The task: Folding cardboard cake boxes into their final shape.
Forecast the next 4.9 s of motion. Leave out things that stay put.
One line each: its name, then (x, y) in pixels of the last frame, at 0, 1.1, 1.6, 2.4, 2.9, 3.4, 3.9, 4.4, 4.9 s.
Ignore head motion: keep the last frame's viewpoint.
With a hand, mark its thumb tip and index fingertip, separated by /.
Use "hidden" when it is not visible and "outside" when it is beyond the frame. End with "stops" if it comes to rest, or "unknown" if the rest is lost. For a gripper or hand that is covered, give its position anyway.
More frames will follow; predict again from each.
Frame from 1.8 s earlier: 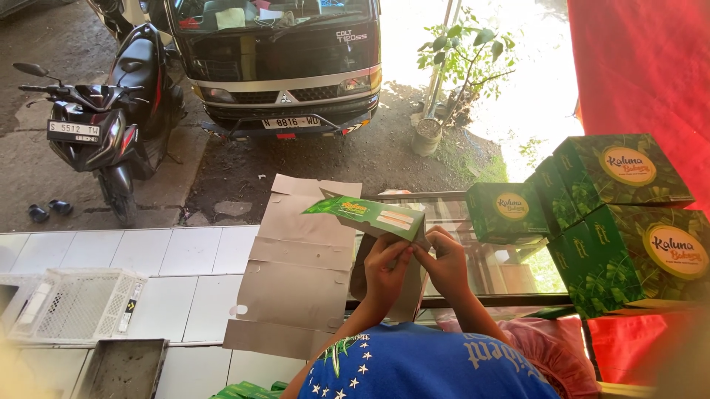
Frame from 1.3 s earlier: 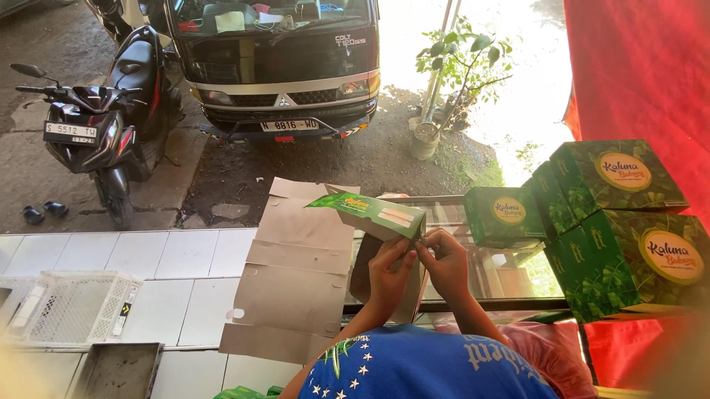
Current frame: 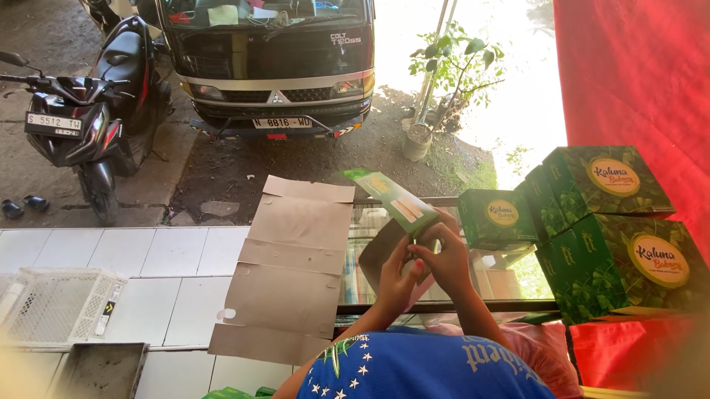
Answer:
green Kaluna Bakery cake box: (397, 237) (429, 266) (428, 266) (413, 257) (417, 258) (421, 255) (423, 251) (423, 256) (427, 257)
left hand: (419, 260)/(416, 232) (380, 244)/(356, 222) (401, 249)/(386, 220) (392, 246)/(377, 220) (389, 259)/(389, 227) (384, 242)/(388, 233) (397, 251)/(400, 241) stops
right hand: (411, 249)/(423, 241) (510, 254)/(497, 239) (490, 252)/(479, 242) (409, 250)/(410, 246) (425, 238)/(425, 233) (418, 250)/(418, 244) (408, 252)/(407, 241) stops

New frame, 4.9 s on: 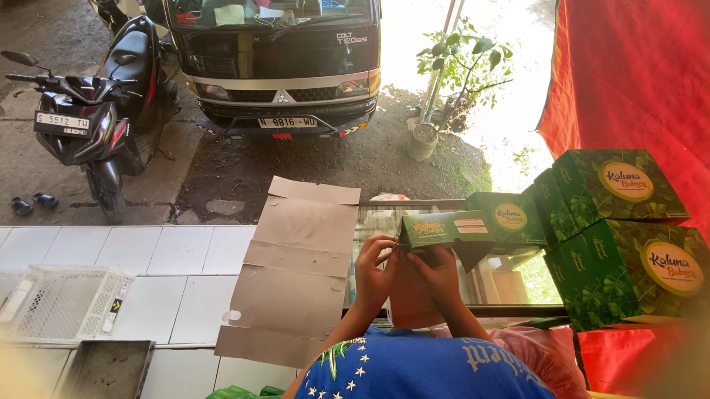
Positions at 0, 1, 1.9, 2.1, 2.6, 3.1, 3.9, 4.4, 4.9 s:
green Kaluna Bakery cake box: (430, 259) (432, 261) (426, 255) (425, 253) (419, 261) (415, 279) (413, 280) stops
left hand: (399, 249)/(399, 244) (404, 254)/(404, 253) (405, 261)/(383, 227) (391, 259)/(381, 237) (378, 262)/(379, 255) (369, 263)/(372, 254) (372, 259)/(370, 261) (395, 282)/(379, 274) (391, 282)/(374, 273)
right hand: (410, 257)/(410, 243) (412, 255)/(410, 243) (406, 258)/(405, 235) (407, 259)/(404, 242) (441, 277)/(458, 258) (445, 273)/(442, 277) (448, 262)/(445, 257) (440, 268)/(440, 262) (436, 269)/(440, 268)

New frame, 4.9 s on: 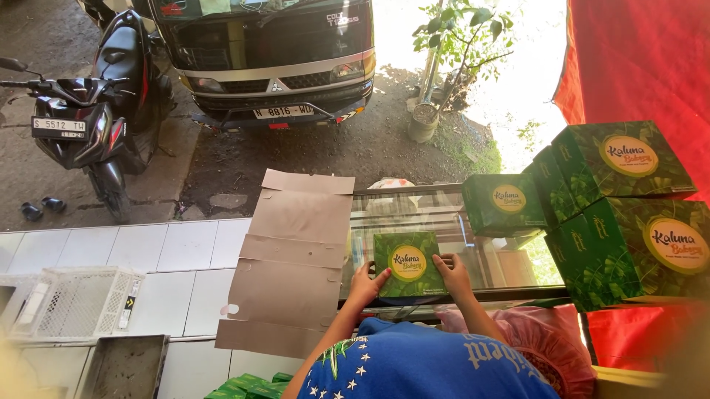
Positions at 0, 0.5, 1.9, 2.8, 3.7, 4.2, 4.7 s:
green Kaluna Bakery cake box: (408, 267) (410, 268) (491, 191) (508, 195) stops
grey-brown cardboard box blank: (292, 262) (292, 262) (292, 262) (292, 262) (310, 243) (400, 232) (396, 237)
left hand: (390, 271)/(374, 263) (376, 277)/(371, 274) (454, 210)/(438, 203) (328, 237)/(303, 225) (301, 272)/(274, 265) (411, 287)/(382, 259) (414, 313)/(415, 286)
right hand: (436, 256)/(440, 255) (439, 263)/(435, 263) (441, 270)/(432, 271) (446, 273)/(437, 272) (445, 276)/(436, 274) (445, 274)/(437, 266) (447, 275)/(441, 265)

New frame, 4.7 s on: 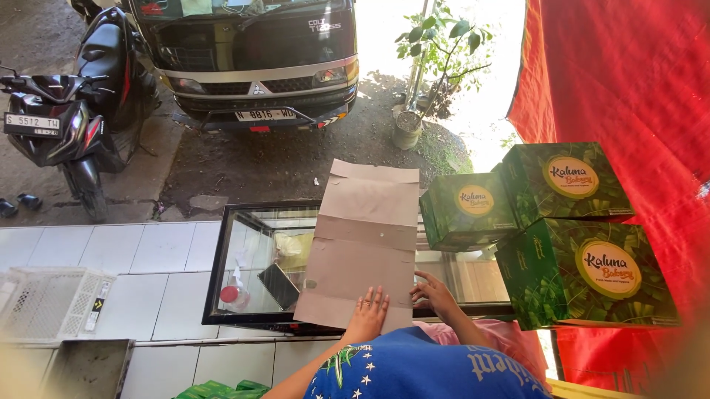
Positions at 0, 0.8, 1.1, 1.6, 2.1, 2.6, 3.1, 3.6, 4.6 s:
grey-brown cardboard box blank: (362, 244) (344, 244) (348, 243) (346, 239) (343, 244) (346, 247) (344, 246) stops
left hand: (384, 321)/(387, 294) (382, 307)/(372, 306) (383, 309)/(377, 309) (368, 304)/(363, 306) (374, 312)/(365, 310) (375, 300)/(369, 303) (376, 298)/(370, 302) (376, 301)/(372, 307) (370, 298)/(367, 303)
right hand: (419, 283)/(413, 273) (399, 289)/(403, 284) (397, 296)/(399, 299) (390, 291)/(389, 293) (378, 301)/(382, 307) (382, 300)/(383, 306) (382, 296)/(380, 300) (383, 295)/(380, 300) (378, 297)/(380, 306)

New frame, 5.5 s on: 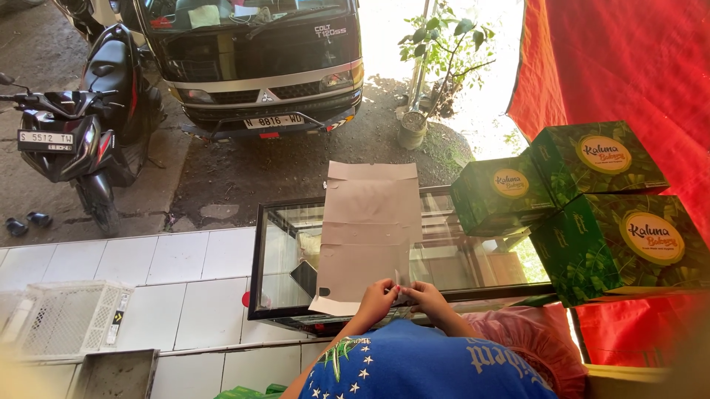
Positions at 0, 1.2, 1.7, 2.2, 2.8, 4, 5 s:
grey-brown cardboard box blank: (368, 237) (369, 240) (370, 242) (369, 243) (369, 241) (378, 238) (393, 229)
left hand: (398, 287)/(396, 293) (397, 296)/(396, 296) (399, 299)/(399, 297) (400, 299)/(398, 297) (396, 302)/(388, 296) (342, 285)/(347, 283) (373, 286)/(370, 286)
right hand: (403, 288)/(403, 295) (405, 294)/(406, 297) (404, 296)/(403, 298) (400, 296)/(401, 298) (404, 296)/(407, 287) (430, 285)/(435, 275) (393, 288)/(400, 289)

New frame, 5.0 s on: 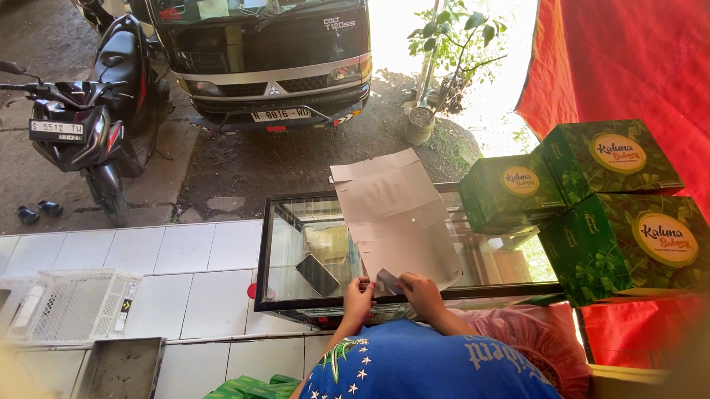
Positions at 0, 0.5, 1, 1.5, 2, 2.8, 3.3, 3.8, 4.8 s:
left hand: (375, 282)/(373, 282) (384, 286)/(375, 285) (384, 287)/(382, 290) (381, 288)/(384, 290) (381, 286)/(383, 288) (385, 289)/(388, 292) (387, 288)/(389, 290) (385, 283)/(389, 287) (379, 292)/(377, 298)
right hand: (396, 284)/(402, 285) (396, 292)/(396, 290) (398, 295)/(400, 294) (395, 292)/(390, 282) (396, 292)/(390, 280) (398, 291)/(390, 282) (396, 292)/(390, 281) (396, 293)/(391, 283) (390, 299)/(389, 297)

